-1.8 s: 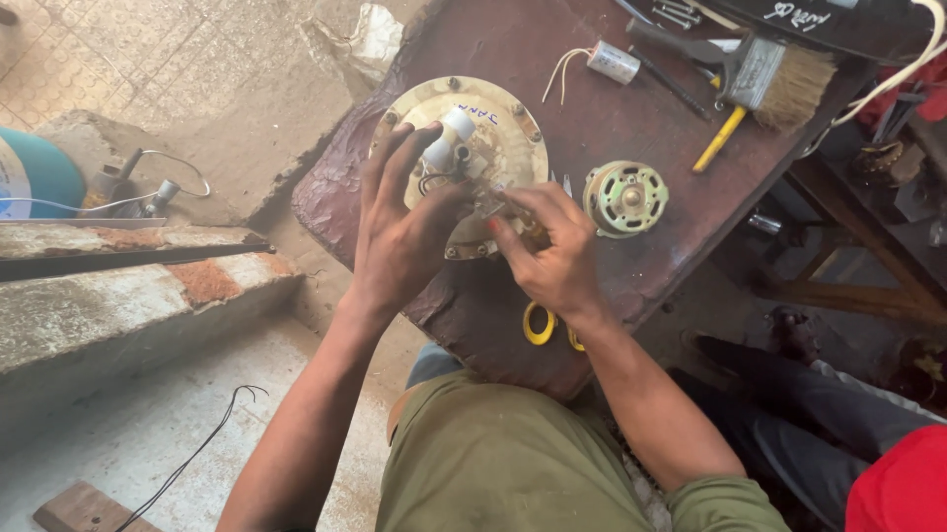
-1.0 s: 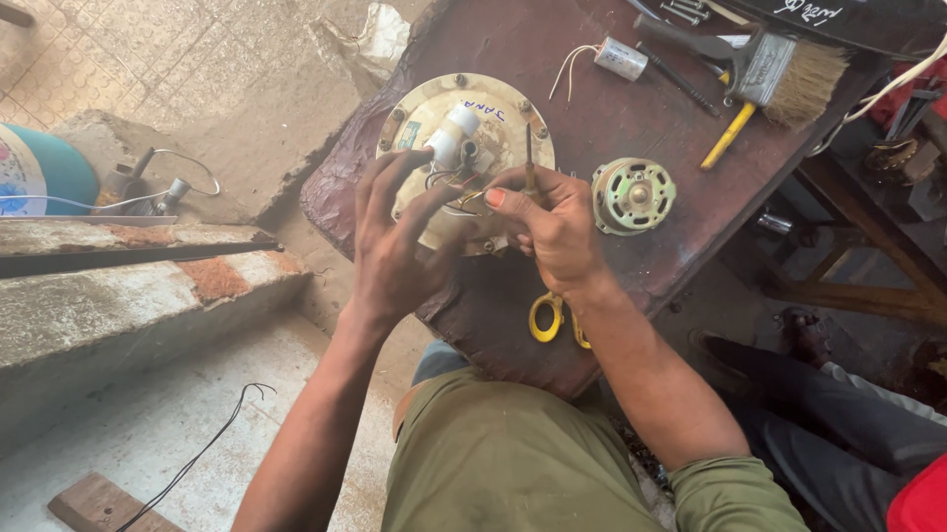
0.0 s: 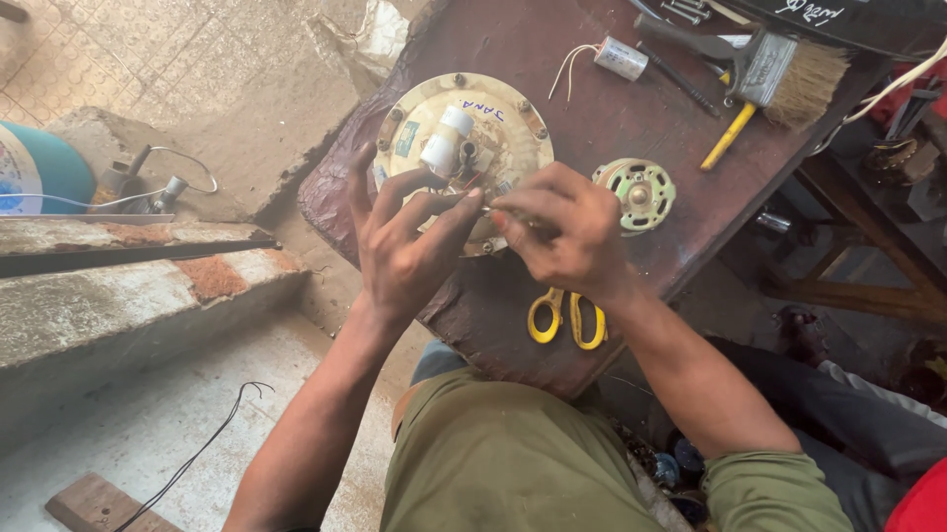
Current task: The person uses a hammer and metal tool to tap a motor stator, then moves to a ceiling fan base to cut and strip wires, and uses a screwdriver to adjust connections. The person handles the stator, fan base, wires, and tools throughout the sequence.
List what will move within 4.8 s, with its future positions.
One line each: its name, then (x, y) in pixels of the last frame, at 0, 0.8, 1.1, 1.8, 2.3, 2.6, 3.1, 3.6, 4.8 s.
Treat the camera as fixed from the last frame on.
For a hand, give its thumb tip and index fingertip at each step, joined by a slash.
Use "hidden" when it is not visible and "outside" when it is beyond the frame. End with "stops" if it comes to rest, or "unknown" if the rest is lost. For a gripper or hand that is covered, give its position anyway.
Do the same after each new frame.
yellow-handled screwdriver: (533, 222) (629, 115) (629, 115) (629, 115) (629, 115) (629, 115) (629, 115) (629, 115) (612, 121)
yellow-handled scissors: (564, 299) (573, 267) (598, 296) (529, 248) (527, 252) (575, 271) (562, 298) stops
left hand: (470, 206)/(481, 195) (478, 207)/(494, 188) (483, 212)/(492, 202) (491, 223)/(488, 210) (486, 226)/(488, 205) (469, 207)/(471, 186) (468, 213)/(469, 192) (473, 218)/(469, 202) (462, 193)/(448, 198)
right hand: (508, 217)/(508, 204) (546, 317)/(582, 304) (615, 343)/(601, 321) (494, 320)/(537, 279) (498, 333)/(540, 293) (546, 313)/(581, 306) (515, 213)/(521, 196) (520, 183)/(523, 191) (612, 143)/(620, 129)

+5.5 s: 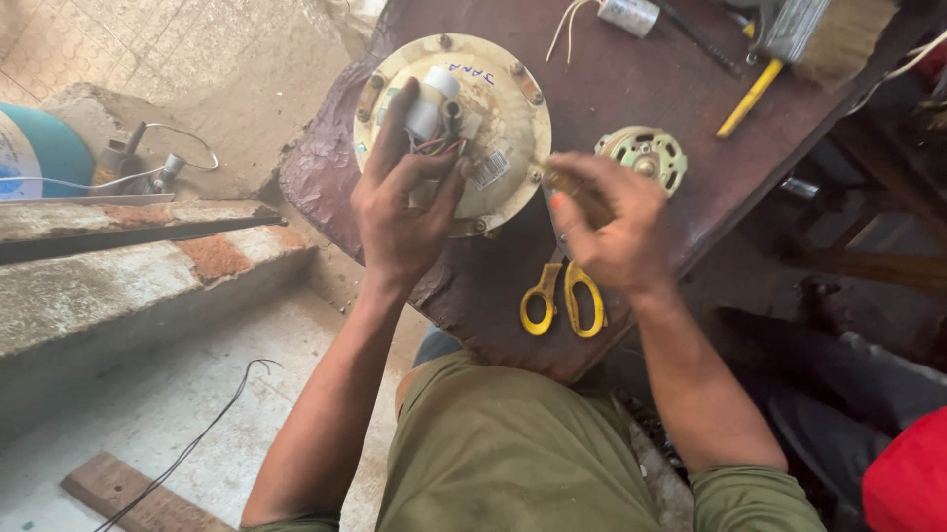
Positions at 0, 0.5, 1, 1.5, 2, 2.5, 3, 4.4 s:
round cream ceiling fan motor housing: (451, 134) (462, 131) (466, 130) (469, 129) (470, 130) (467, 132) stops
yellow-handled screwdriver: (565, 183) (555, 174) (562, 172) (561, 166) (546, 158) (545, 160) (532, 161) (526, 189)
left hand: (465, 164)/(452, 164) (469, 165)/(460, 160) (468, 163)/(460, 157) (471, 164)/(462, 157) (473, 163)/(466, 155) (472, 165)/(463, 150) (470, 165)/(465, 149) (450, 173)/(449, 158)
right hand: (567, 191)/(561, 159) (546, 195)/(545, 163) (545, 189)/(540, 163) (535, 187)/(539, 157) (515, 182)/(534, 156) (516, 184)/(527, 160) (510, 180)/(520, 155) (504, 201)/(508, 185)

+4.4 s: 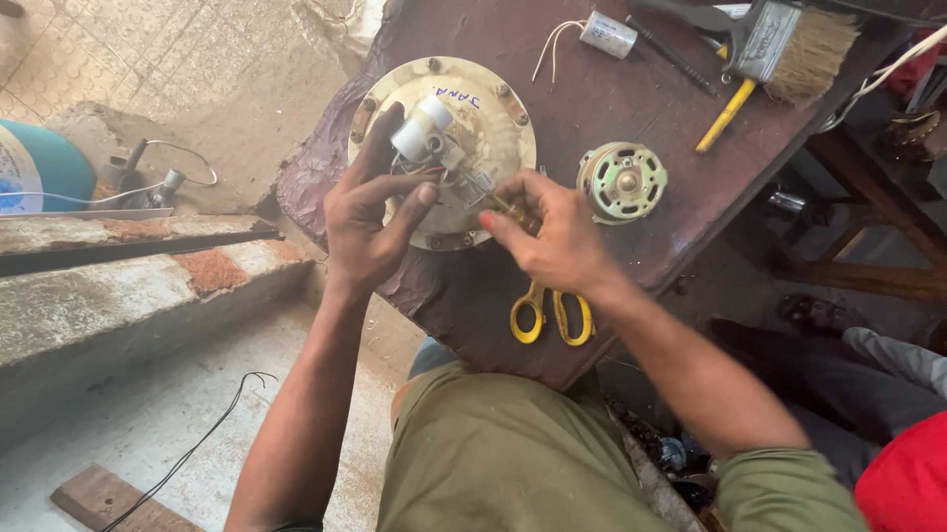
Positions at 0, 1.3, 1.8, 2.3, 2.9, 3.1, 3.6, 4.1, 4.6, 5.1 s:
round cream ceiling fan motor housing: (442, 152) (445, 158) (435, 165) (436, 164) (433, 163) (433, 161) (428, 164) stops
yellow-handled screwdriver: (503, 205) (489, 178) (474, 195) (483, 201) (436, 204) (426, 210) (506, 132) (494, 194) (481, 184) (486, 173)
left hand: (432, 191)/(432, 176) (402, 182)/(443, 146) (415, 198)/(425, 189) (427, 203)/(428, 186) (425, 208)/(433, 189) (427, 213)/(436, 194) (427, 193)/(418, 188) (431, 204)/(427, 187) (434, 209)/(430, 188) (426, 200)/(422, 185)
right hand: (486, 217)/(490, 202) (451, 195)/(451, 185) (450, 209)/(441, 197) (458, 207)/(452, 193) (445, 189)/(411, 179) (440, 188)/(417, 178) (477, 144)/(478, 128) (469, 190)/(475, 175) (455, 200)/(460, 188) (466, 182)/(477, 156)

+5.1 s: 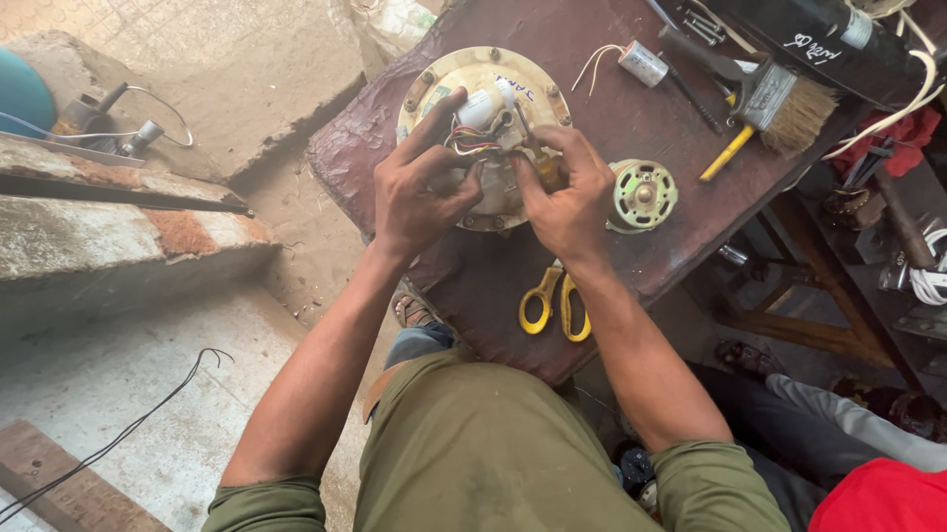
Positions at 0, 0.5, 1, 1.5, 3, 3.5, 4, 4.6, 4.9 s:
yellow-handled screwdriver: (539, 152) (540, 148) (559, 158) (551, 205) (562, 177) (566, 173) (559, 176) (550, 160) (555, 166)
left hand: (475, 169)/(475, 154) (477, 164)/(471, 153) (481, 162)/(476, 150) (487, 156)/(484, 138) (493, 149)/(487, 131) (487, 145)/(479, 134) (487, 145)/(482, 125) (494, 150)/(488, 128) (497, 152)/(491, 129)
right hand: (517, 159)/(535, 135) (518, 151)/(533, 134) (533, 170)/(544, 149) (542, 214)/(550, 188) (545, 184)/(556, 162) (547, 175)/(559, 160) (539, 183)/(553, 164) (537, 173)/(550, 155) (538, 176)/(549, 154)

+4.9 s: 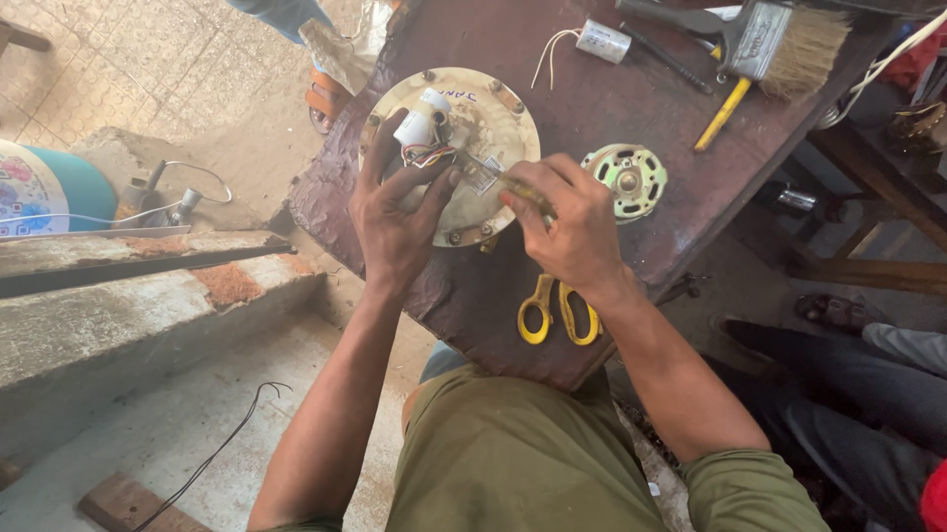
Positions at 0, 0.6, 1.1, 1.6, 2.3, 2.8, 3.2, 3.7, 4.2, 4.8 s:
yellow-handled screwdriver: (512, 185) (505, 180) (504, 182) (493, 180) (488, 181) (492, 186) (502, 179) (618, 107) stops
thin black two-strand wire: (215, 454) (215, 454) (215, 454) (215, 454) (215, 454) (215, 454) (215, 454) (215, 454) (215, 454) outside
left hand: (457, 179)/(447, 157) (451, 175)/(440, 157) (450, 175)/(440, 154) (449, 170)/(438, 154) (448, 174)/(439, 160) (448, 178)/(440, 159) (449, 186)/(441, 159) (414, 248)/(406, 235) (263, 433)/(244, 483) (352, 490)/(366, 465)
right hand: (503, 195)/(508, 172) (498, 196)/(505, 172) (502, 191)/(502, 168) (496, 199)/(496, 171) (493, 202)/(490, 173) (489, 194)/(491, 176) (506, 184)/(498, 186) (581, 164)/(585, 138) (446, 401)/(435, 385) (363, 308)/(360, 319)

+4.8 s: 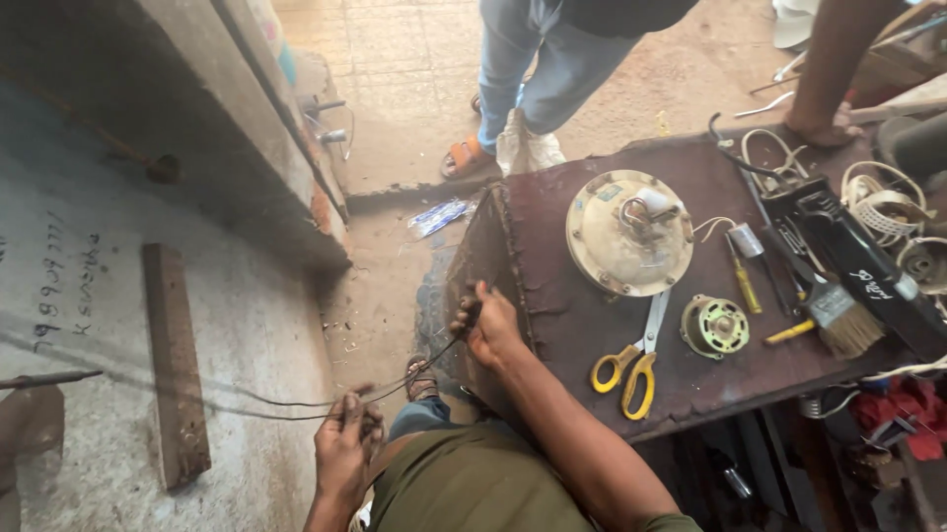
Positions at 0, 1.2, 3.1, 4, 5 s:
round cream ceiling fan motor housing: (629, 232) (629, 232) (641, 261) (625, 319) (638, 350)
thin black two-strand wire: (333, 406) (489, 359) hidden (639, 334) (830, 355)
left hand: (351, 400)/(369, 392) (581, 380)/(585, 385) (669, 249)/(655, 248) (633, 310)/(622, 281) (661, 392)/(626, 318)
right hand: (476, 276)/(462, 283) (606, 375)/(597, 360) unknown

